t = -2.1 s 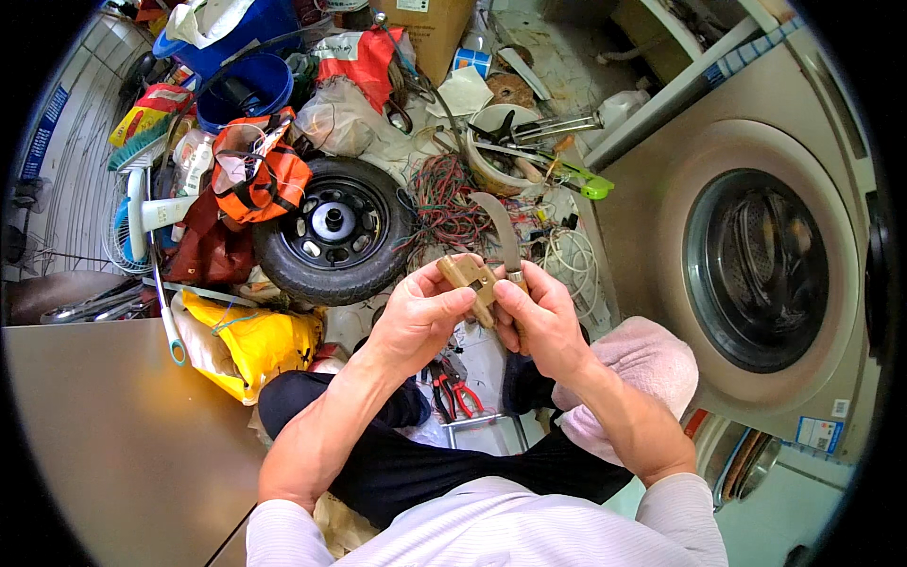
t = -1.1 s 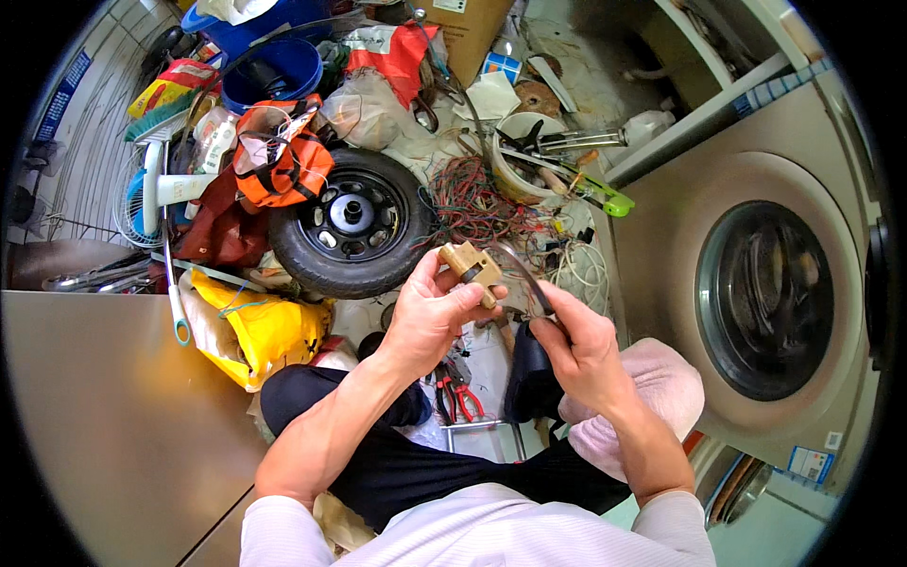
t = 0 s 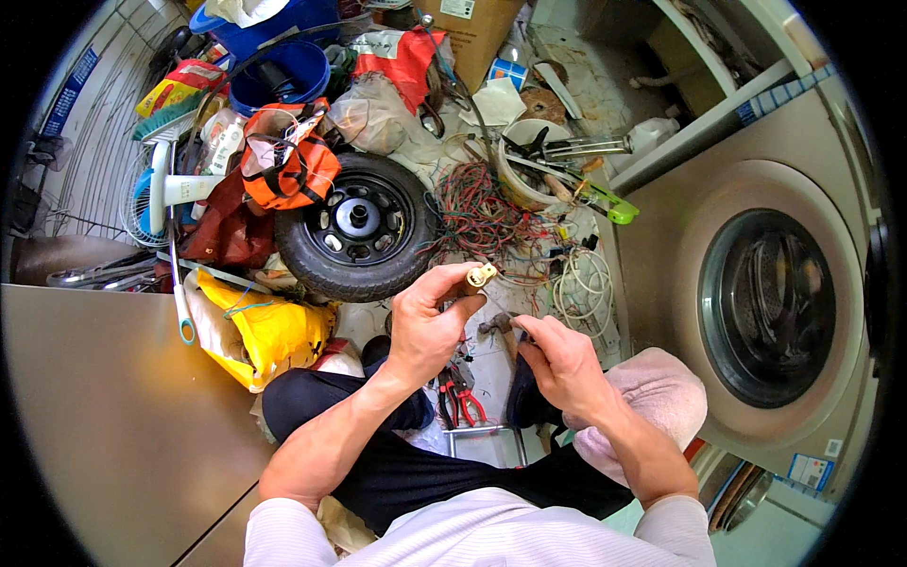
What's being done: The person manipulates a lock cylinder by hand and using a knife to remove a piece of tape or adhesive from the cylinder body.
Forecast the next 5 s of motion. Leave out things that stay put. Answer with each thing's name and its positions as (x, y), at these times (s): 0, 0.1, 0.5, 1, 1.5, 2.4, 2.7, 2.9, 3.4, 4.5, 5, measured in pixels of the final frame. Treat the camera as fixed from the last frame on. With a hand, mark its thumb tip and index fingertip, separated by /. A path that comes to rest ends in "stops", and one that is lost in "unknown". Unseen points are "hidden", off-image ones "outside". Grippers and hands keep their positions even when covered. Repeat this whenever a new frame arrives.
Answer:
brass lock cylinder: (478, 278) (474, 279) (513, 322) (509, 332) (508, 333) (507, 335) (504, 336) (502, 332) (503, 333) (495, 336) (496, 337)
curved knife with wooden handle: (522, 335) (527, 341) (544, 316) (543, 324) (540, 325) (539, 328) (542, 328) (556, 316) (538, 326) (543, 320) (547, 321)
left hand: (476, 300)/(478, 271) (476, 301)/(476, 273) (512, 340)/(517, 314) (512, 345)/(516, 324) (513, 345)/(515, 330) (513, 349)/(512, 333) (512, 350)/(513, 332) (512, 349)/(513, 331) (515, 347)/(513, 332) (496, 343)/(496, 311) (500, 346)/(488, 290)
right hand: (526, 349)/(522, 321) (529, 348)/(527, 325) (521, 333)/(519, 309) (513, 343)/(515, 323) (513, 340)/(515, 327) (511, 344)/(513, 328) (512, 343)/(513, 327) (527, 329)/(525, 319) (515, 343)/(514, 326) (518, 340)/(516, 322) (527, 334)/(521, 321)

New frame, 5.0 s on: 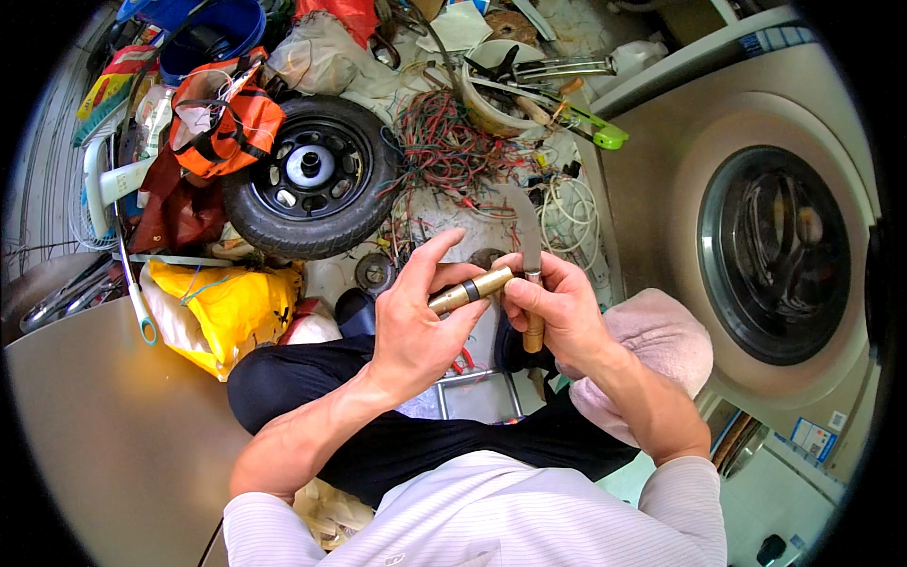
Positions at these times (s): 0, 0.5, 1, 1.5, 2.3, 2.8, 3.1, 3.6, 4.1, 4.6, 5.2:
curved knife with wooden handle: (531, 268) (530, 271) (532, 269) (530, 270) (530, 272) (521, 280) (516, 282) (510, 295) (508, 280) (515, 289) (509, 289)
left hand: (476, 301)/(456, 235) (475, 300)/(456, 235) (484, 305)/(473, 262) (486, 306)/(486, 274) (493, 306)/(492, 278) (495, 306)/(491, 281) (493, 309)/(490, 278) (494, 309)/(493, 282) (489, 309)/(482, 283) (467, 309)/(460, 303) (455, 305)/(453, 296)
right hand: (508, 285)/(499, 268) (508, 287)/(498, 275) (516, 281)/(502, 273) (511, 282)/(501, 271) (511, 280)/(504, 277) (508, 278)/(501, 292) (504, 278)/(496, 293) (499, 285)/(484, 294) (493, 286)/(486, 290) (490, 311)/(490, 289) (488, 305)/(500, 298)

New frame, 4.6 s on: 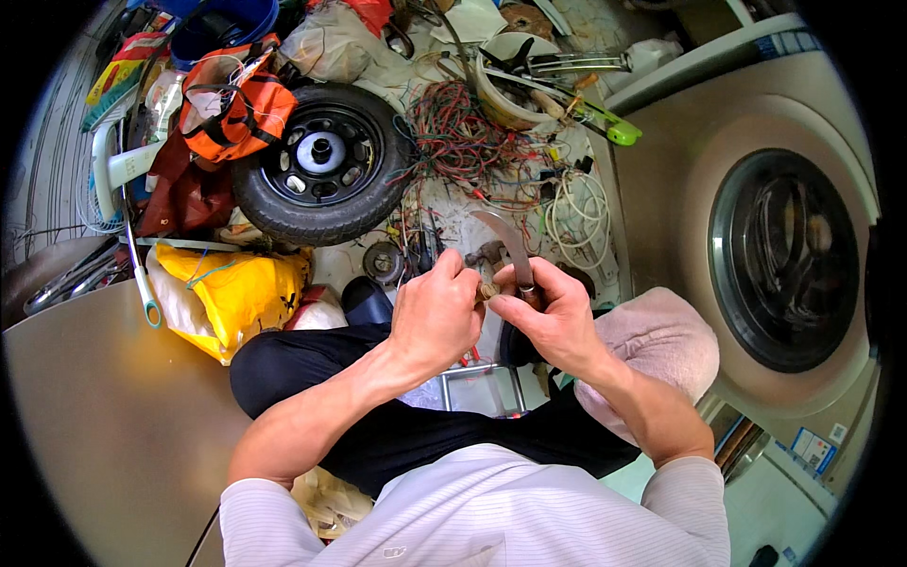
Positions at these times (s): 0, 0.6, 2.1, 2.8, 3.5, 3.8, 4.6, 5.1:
brass lock cylinder: (486, 289) (489, 289) (484, 265) (486, 263) (491, 265) stops
curved knife with wooden handle: (524, 281) (518, 281) (546, 261) (551, 262) stops
left hand: (475, 300)/(468, 293) (463, 296)/(461, 286) (490, 287)/(497, 254) (499, 280)/(506, 260) (466, 265)/(487, 252) (460, 283)/(487, 252) (472, 275)/(490, 253) (481, 282)/(491, 256)
right hand: (498, 302)/(499, 280) (496, 296)/(509, 290) (516, 260)/(511, 262) (523, 260)/(519, 269) (525, 266)/(523, 264) (527, 262)/(525, 265) (526, 271)/(524, 262) (527, 275)/(523, 261)

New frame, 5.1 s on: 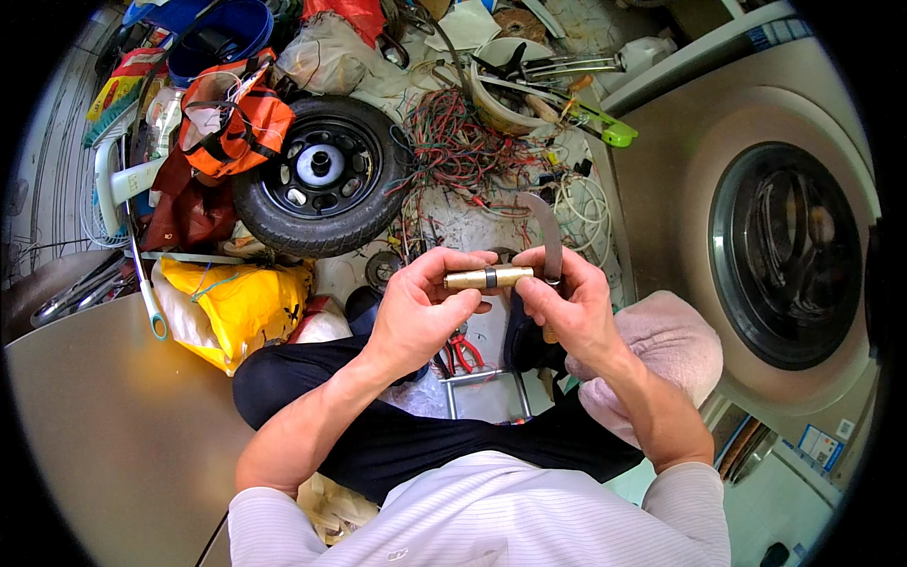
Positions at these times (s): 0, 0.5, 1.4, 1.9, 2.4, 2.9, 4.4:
brass lock cylinder: (489, 278) (483, 276) (506, 271) (500, 276) (505, 267) (513, 261) (522, 259)
curved knife with wooden handle: (553, 269) (549, 273) (552, 266) (537, 279) (546, 275) (551, 279) (545, 292)
left hand: (476, 290)/(486, 264) (482, 294)/(481, 265) (500, 286)/(475, 218) (504, 286)/(486, 229) (505, 286)/(496, 251) (501, 283)/(497, 232) (515, 286)/(513, 238)
right hand: (522, 282)/(519, 268) (513, 292)/(514, 263) (535, 262)/(522, 259) (527, 271)/(510, 272) (536, 269)/(520, 269) (545, 262)/(531, 275) (544, 261)/(521, 293)

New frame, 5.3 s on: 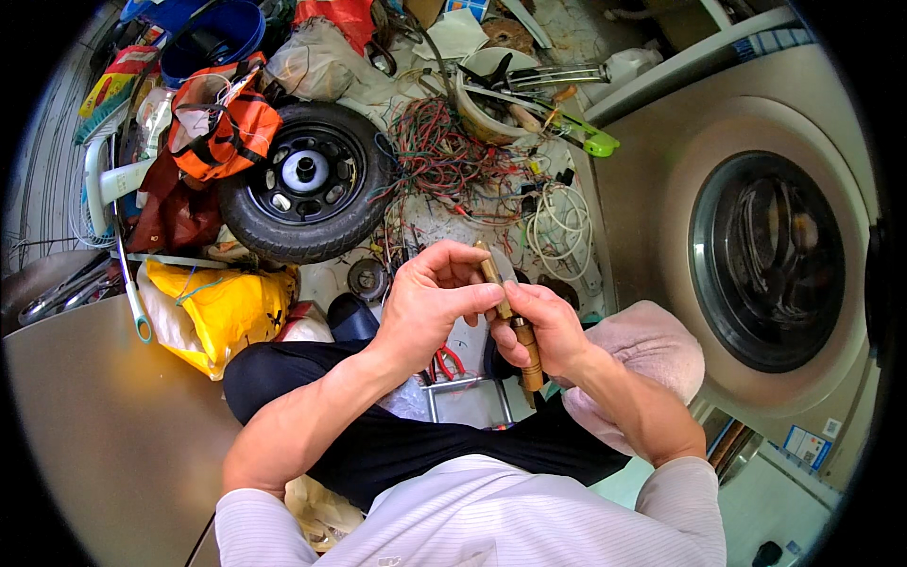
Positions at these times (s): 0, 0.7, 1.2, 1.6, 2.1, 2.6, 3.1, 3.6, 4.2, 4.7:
curved knife with wooden handle: (516, 308) (515, 320) (518, 320) (521, 315) (529, 306) (530, 304) (527, 305) (524, 306) (523, 298) (532, 294)
left hand: (496, 292)/(491, 261) (475, 261)/(483, 265) (474, 261)/(482, 264) (473, 261)/(482, 261) (473, 271)/(476, 256) (481, 292)/(477, 255) (479, 295)/(477, 257) (477, 296)/(475, 257) (488, 309)/(489, 288) (474, 284)/(468, 263)
right hand: (515, 277)/(491, 314) (514, 282)/(490, 320) (514, 281)/(488, 318) (511, 281)/(487, 310) (504, 297)/(501, 306) (500, 307)/(500, 307) (493, 312)/(494, 305) (489, 314)/(491, 305) (484, 307)/(488, 298) (495, 305)/(493, 294)

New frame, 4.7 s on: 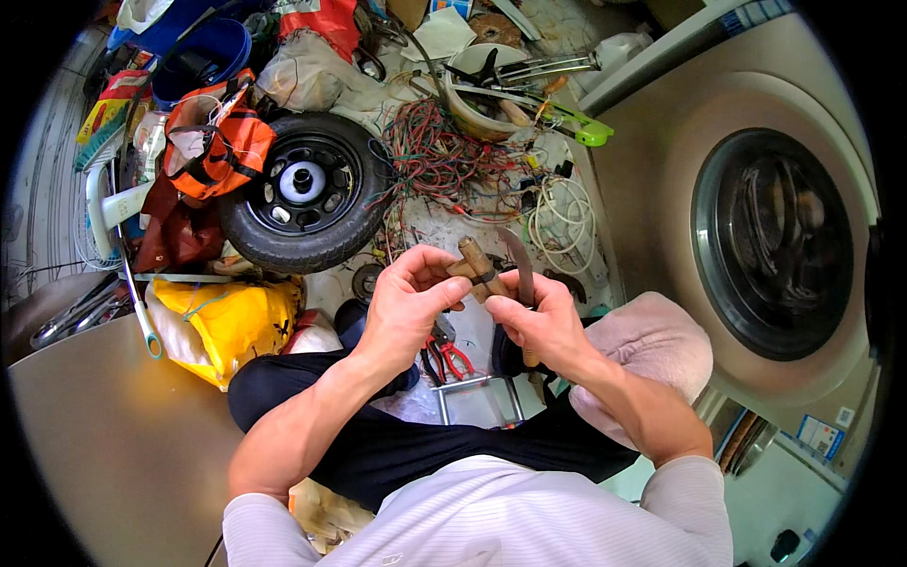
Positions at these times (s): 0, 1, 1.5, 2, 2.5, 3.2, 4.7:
brass lock cylinder: (479, 272) (481, 266) (483, 274) (494, 290) (489, 294) (456, 292) (468, 292)
curved knife with wooden handle: (527, 292) (517, 304) (512, 319) (518, 321) (520, 325) (507, 311) (514, 307)
left hand: (466, 285)/(460, 265) (489, 288)/(475, 273) (487, 294)/(470, 282) (467, 262)/(478, 267) (457, 255)/(480, 251) (440, 239)/(459, 263) (455, 231)/(482, 267)
right hand: (490, 305)/(488, 294) (498, 301)/(483, 306) (503, 319)/(486, 329) (516, 318)/(485, 336) (520, 314)/(492, 342) (471, 328)/(473, 332) (481, 306)/(479, 325)

